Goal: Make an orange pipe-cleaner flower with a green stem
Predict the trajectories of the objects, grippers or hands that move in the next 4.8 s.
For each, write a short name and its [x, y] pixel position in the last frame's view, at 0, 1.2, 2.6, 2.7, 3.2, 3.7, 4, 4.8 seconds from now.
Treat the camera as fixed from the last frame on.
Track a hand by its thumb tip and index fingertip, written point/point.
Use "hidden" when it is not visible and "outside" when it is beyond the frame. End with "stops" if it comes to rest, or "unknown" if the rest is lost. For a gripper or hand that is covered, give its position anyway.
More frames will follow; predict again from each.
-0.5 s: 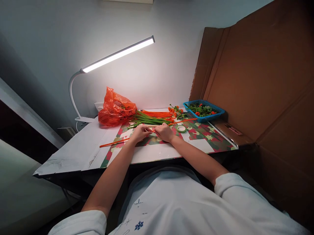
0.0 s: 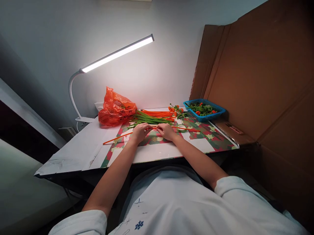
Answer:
left hand: [152, 128]/[152, 130] [152, 130]/[153, 132] [153, 128]/[153, 129] [152, 128]/[153, 129] [152, 129]/[152, 130] [153, 129]/[152, 129] [154, 131]/[153, 134] [150, 137]/[146, 139]

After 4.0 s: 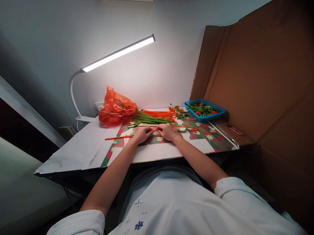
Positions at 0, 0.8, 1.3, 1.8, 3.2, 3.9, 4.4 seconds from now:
long orange pipe cleaner: [155, 130] [154, 134] [174, 127] [156, 134] [157, 133] [170, 130] [171, 128]
left hand: [154, 131]/[153, 134] [151, 137]/[146, 139] [154, 145]/[148, 149] [153, 135]/[152, 139] [153, 133]/[153, 136] [150, 137]/[147, 140] [139, 132]/[135, 134]
right hand: [158, 130]/[156, 132] [155, 133]/[154, 135] [159, 142]/[157, 147] [158, 132]/[160, 140] [157, 134]/[163, 136] [176, 128]/[177, 131] [182, 127]/[185, 130]

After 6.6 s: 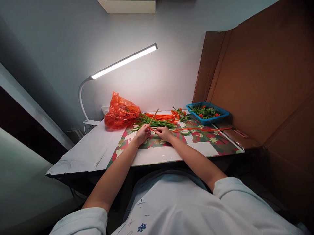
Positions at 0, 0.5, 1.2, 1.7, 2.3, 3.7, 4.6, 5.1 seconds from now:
thin wooden stick: hidden [161, 123] [164, 122] [161, 120] [166, 127] [157, 130] [162, 122] [163, 129]
right hand: [156, 132]/[156, 135] [152, 128]/[153, 129] [153, 128]/[155, 128] [152, 129]/[155, 130] [155, 132]/[158, 133] [150, 128]/[156, 131] [150, 128]/[153, 133] [151, 132]/[155, 133]

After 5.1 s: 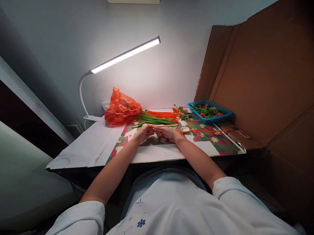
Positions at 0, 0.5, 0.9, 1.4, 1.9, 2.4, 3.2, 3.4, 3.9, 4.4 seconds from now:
long orange pipe cleaner: [193, 131] [193, 133] [197, 136] [195, 136] [194, 135] [197, 136] [193, 140] [194, 140] [197, 140] [194, 142]
thin wooden stick: [163, 127] [166, 134] [165, 136] [154, 126] [162, 118] [164, 132] [161, 123] [162, 123] [163, 134] [156, 126]

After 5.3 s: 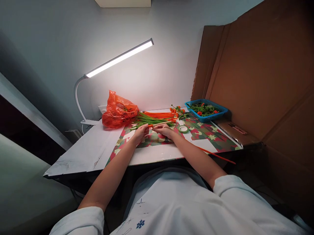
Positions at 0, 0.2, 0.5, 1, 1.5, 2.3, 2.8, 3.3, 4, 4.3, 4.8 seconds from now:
long orange pipe cleaner: [197, 147] [197, 147] [197, 147] [198, 147] [204, 153] [188, 134] stops
thin wooden stick: [161, 123] [162, 128] [162, 131] [161, 134] [154, 127] [158, 121] [161, 127] [162, 131] [162, 134] [161, 133] [156, 128]
left hand: [150, 125]/[152, 125] [150, 126]/[153, 126] [150, 127]/[153, 127] [150, 128]/[151, 128] [150, 127]/[150, 128] [147, 123]/[149, 123] [148, 124]/[152, 126] [150, 127]/[153, 128] [150, 128]/[153, 129] [150, 129]/[152, 130] [150, 127]/[151, 131]

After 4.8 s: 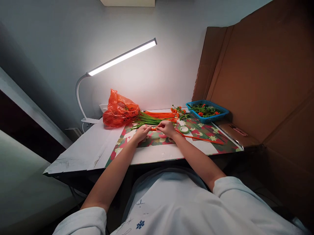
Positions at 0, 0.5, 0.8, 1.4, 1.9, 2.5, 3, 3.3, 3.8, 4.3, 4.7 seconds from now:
thin wooden stick: [157, 127] [156, 126] [155, 125] [160, 121] [162, 122] stops
left hand: [151, 127]/[151, 130] [150, 125]/[150, 124] [148, 124]/[148, 123] [149, 123]/[152, 123] [151, 125]/[153, 126] [152, 127]/[151, 126] [155, 129]/[154, 128] [155, 129]/[154, 131] [155, 128]/[151, 129] stops
right hand: [155, 128]/[157, 129] [156, 127]/[157, 129] [154, 126]/[155, 129] [153, 127]/[155, 128] [154, 126]/[155, 127] [157, 121]/[158, 125] [155, 127]/[156, 127] [154, 129]/[155, 129] [154, 125]/[156, 127] stops

